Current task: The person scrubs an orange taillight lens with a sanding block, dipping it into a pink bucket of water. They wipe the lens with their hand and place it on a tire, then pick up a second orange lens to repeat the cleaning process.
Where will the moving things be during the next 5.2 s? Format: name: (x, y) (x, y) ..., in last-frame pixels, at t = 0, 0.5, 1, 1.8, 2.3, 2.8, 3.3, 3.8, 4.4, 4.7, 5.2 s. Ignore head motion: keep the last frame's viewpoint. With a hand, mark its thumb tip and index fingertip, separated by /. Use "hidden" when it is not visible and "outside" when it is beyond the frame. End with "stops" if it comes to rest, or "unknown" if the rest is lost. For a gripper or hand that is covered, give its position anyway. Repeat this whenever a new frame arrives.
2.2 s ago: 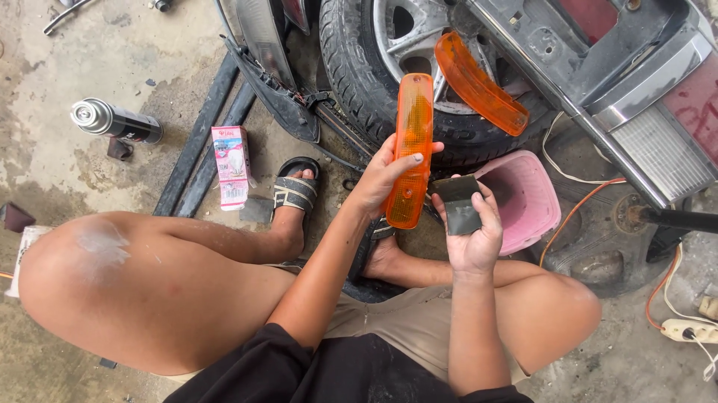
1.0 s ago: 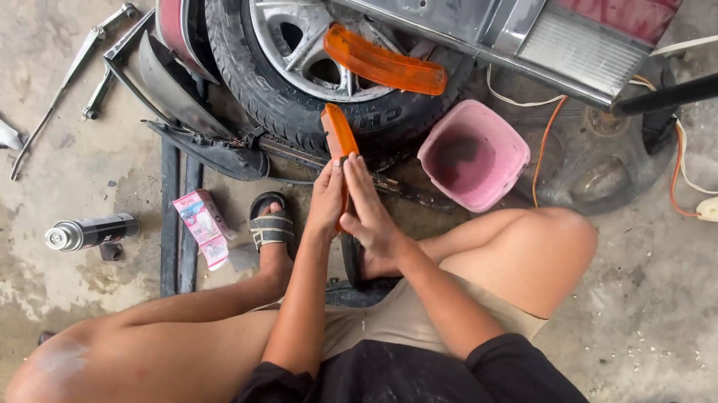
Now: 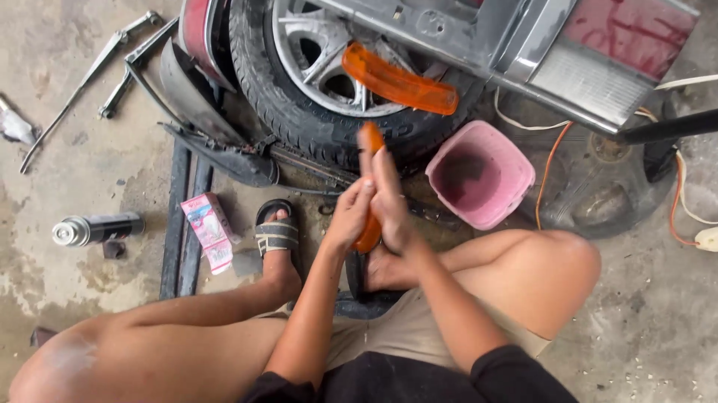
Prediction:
orange taillight lens: (369, 187) (373, 187) (378, 193) (365, 189) (364, 191) (365, 190) (367, 182) (372, 188) (392, 191) (396, 191) (382, 188)
left hand: (370, 180)/(383, 181) (374, 181)/(383, 177) (382, 188)/(391, 188) (359, 175)/(368, 184) (356, 185)/(366, 180) (352, 183)/(364, 176) (350, 182)/(366, 184) (369, 181)/(378, 177) (397, 192)/(404, 188) (397, 194)/(410, 189) (381, 190)/(394, 190)
right hand: (371, 191)/(376, 149) (384, 170)/(381, 141) (385, 174)/(391, 137) (367, 169)/(370, 141) (351, 183)/(361, 145) (344, 196)/(352, 157) (336, 235)/(340, 186) (370, 195)/(374, 149) (407, 161)/(400, 128) (409, 168)/(410, 126) (380, 207)/(392, 158)

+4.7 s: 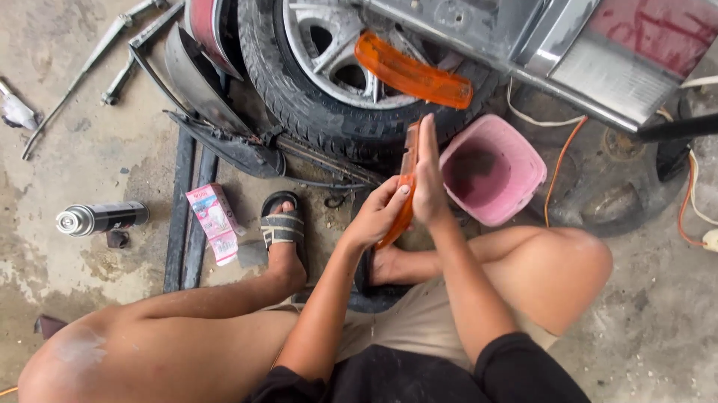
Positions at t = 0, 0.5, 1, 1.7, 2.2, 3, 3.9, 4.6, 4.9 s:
orange taillight lens: (406, 185) (392, 181) (411, 196) (389, 182) (389, 197) (390, 193) (372, 175) (317, 146) (300, 150)
left hand: (407, 188)/(420, 183) (391, 183)/(404, 183) (409, 203)/(419, 197) (380, 173)/(393, 193) (389, 181)/(405, 183) (390, 187)/(405, 186) (371, 164)/(382, 161) (310, 148)/(319, 140) (298, 157)/(298, 147)
right hand: (421, 162)/(424, 119) (390, 200)/(404, 151) (438, 160)/(439, 116) (386, 199)/(404, 145) (423, 155)/(413, 115) (403, 170)/(397, 127) (375, 177)/(377, 133) (342, 266)/(342, 185) (350, 264)/(347, 189)

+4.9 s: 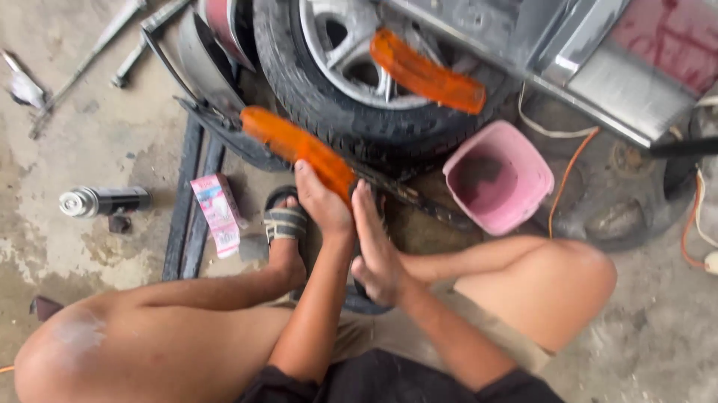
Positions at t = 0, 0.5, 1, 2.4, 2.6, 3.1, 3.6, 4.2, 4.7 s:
orange taillight lens: (309, 152) (324, 148) (328, 156) (383, 161) (384, 165) (375, 165) (376, 167) (379, 170) (385, 176)
dark gray sanding block: hidden hidden hidden (411, 171) (421, 172) (432, 179) (434, 179) (437, 180) (405, 182)
left hand: (307, 159)/(306, 149) (319, 156)/(330, 147) (316, 166)/(328, 153) (360, 161)/(386, 160) (356, 157)/(389, 156) (371, 168)/(380, 147) (360, 191)/(382, 145) (345, 184)/(385, 149) (368, 178)/(379, 158)
right hand: (356, 272)/(355, 195) (368, 253)/(362, 171) (362, 266)/(361, 177) (437, 173)/(410, 141) (434, 172)/(442, 140) (436, 174)/(447, 149) (436, 175)/(445, 151) (442, 175)/(450, 154) (405, 175)/(414, 157)

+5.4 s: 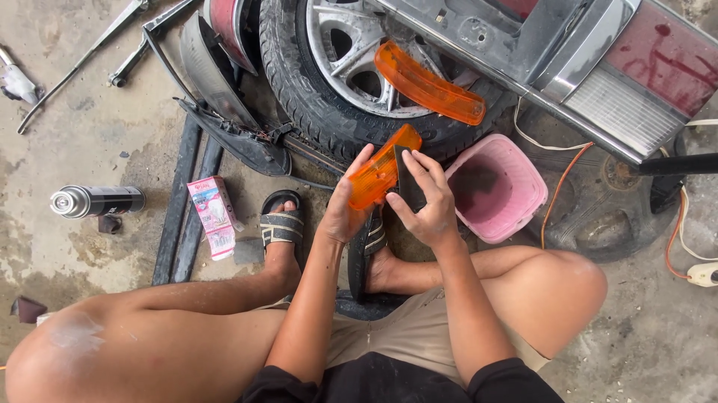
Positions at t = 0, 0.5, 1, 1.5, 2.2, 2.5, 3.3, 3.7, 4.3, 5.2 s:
dark gray sanding block: (408, 179) (398, 169) (381, 176) (385, 168) (370, 189) (372, 186) (367, 196) (385, 185) (377, 186) hidden
left hand: (341, 180)/(368, 145) (306, 172)/(373, 168) (332, 158)/(376, 168) (349, 164)/(386, 167) (327, 158)/(399, 169) (326, 166)/(399, 169) (339, 166)/(380, 179) (356, 171)/(376, 175) (334, 165)/(403, 165) (323, 165)/(394, 178)
right hand: (386, 195)/(402, 153) (397, 181)/(394, 148) (383, 202)/(377, 166) (395, 188)/(379, 160) (381, 208)/(365, 178) (383, 203)/(365, 174) (368, 221)/(353, 192) (372, 215)/(356, 185) (365, 225)/(351, 196) (375, 221)/(360, 194)

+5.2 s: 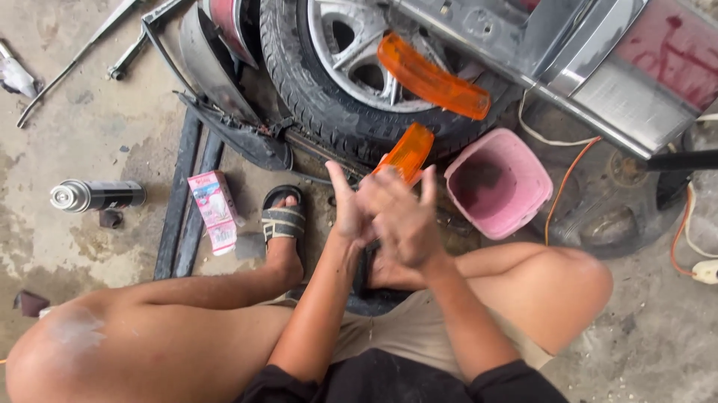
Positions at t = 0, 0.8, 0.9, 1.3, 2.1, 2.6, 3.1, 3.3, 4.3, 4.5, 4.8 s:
orange taillight lens: (397, 167) (403, 166) (403, 168) (397, 171) (400, 173) (406, 171) (404, 175) (411, 167) stops
left hand: (325, 160)/(396, 173) (329, 165)/(389, 159) (337, 164)/(414, 167) (331, 162)/(389, 154) (338, 166)/(399, 154) (338, 176)/(396, 163) (357, 163)/(408, 162) (351, 168)/(399, 156) (348, 153)/(404, 165) (360, 160)/(415, 158) (361, 165)/(408, 154)
right hand: (378, 217)/(362, 189) (370, 226)/(360, 191) (393, 197)/(383, 164) (386, 207)/(385, 158) (393, 201)/(396, 153) (350, 260)/(364, 184) (332, 280)/(364, 195) (352, 252)/(388, 172) (355, 235)/(392, 171) (339, 264)/(374, 189) (340, 260)/(370, 188)

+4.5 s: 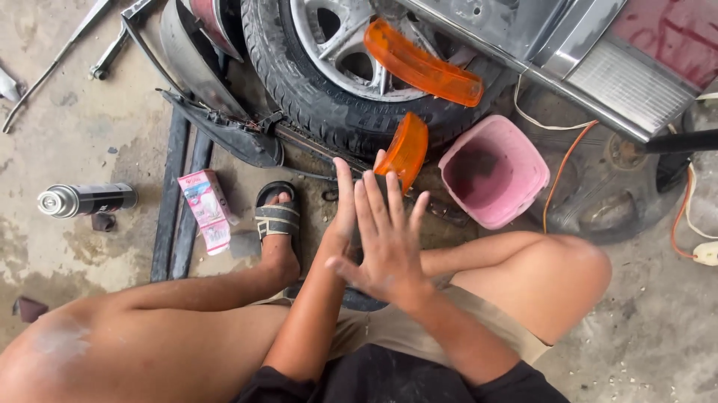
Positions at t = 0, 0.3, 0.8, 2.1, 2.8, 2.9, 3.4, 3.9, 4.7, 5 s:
orange taillight lens: (398, 162) (398, 163) (397, 156) (384, 147) (400, 157) (397, 157) (392, 166) (391, 164) (379, 163) (382, 162)
dark gray sanding block: hidden hidden hidden hidden hidden (404, 153) hidden hidden (382, 164) (389, 167)
left hand: (344, 157)/(399, 152) (346, 161)/(391, 148) (366, 161)/(390, 157) (379, 174)/(402, 177) (373, 173)/(398, 176) (361, 156)/(398, 164) (345, 155)/(374, 163) (355, 156)/(358, 165) (331, 160)/(352, 171) (337, 162)/(348, 179)
right hand: (325, 264)/(357, 185) (326, 260)/(354, 185) (345, 225)/(369, 166) (380, 200)/(400, 153) (396, 166)/(403, 127) (401, 163)/(406, 124) (391, 174)/(388, 141) (404, 163)/(407, 131) (373, 173)/(380, 139) (374, 175)/(393, 134)

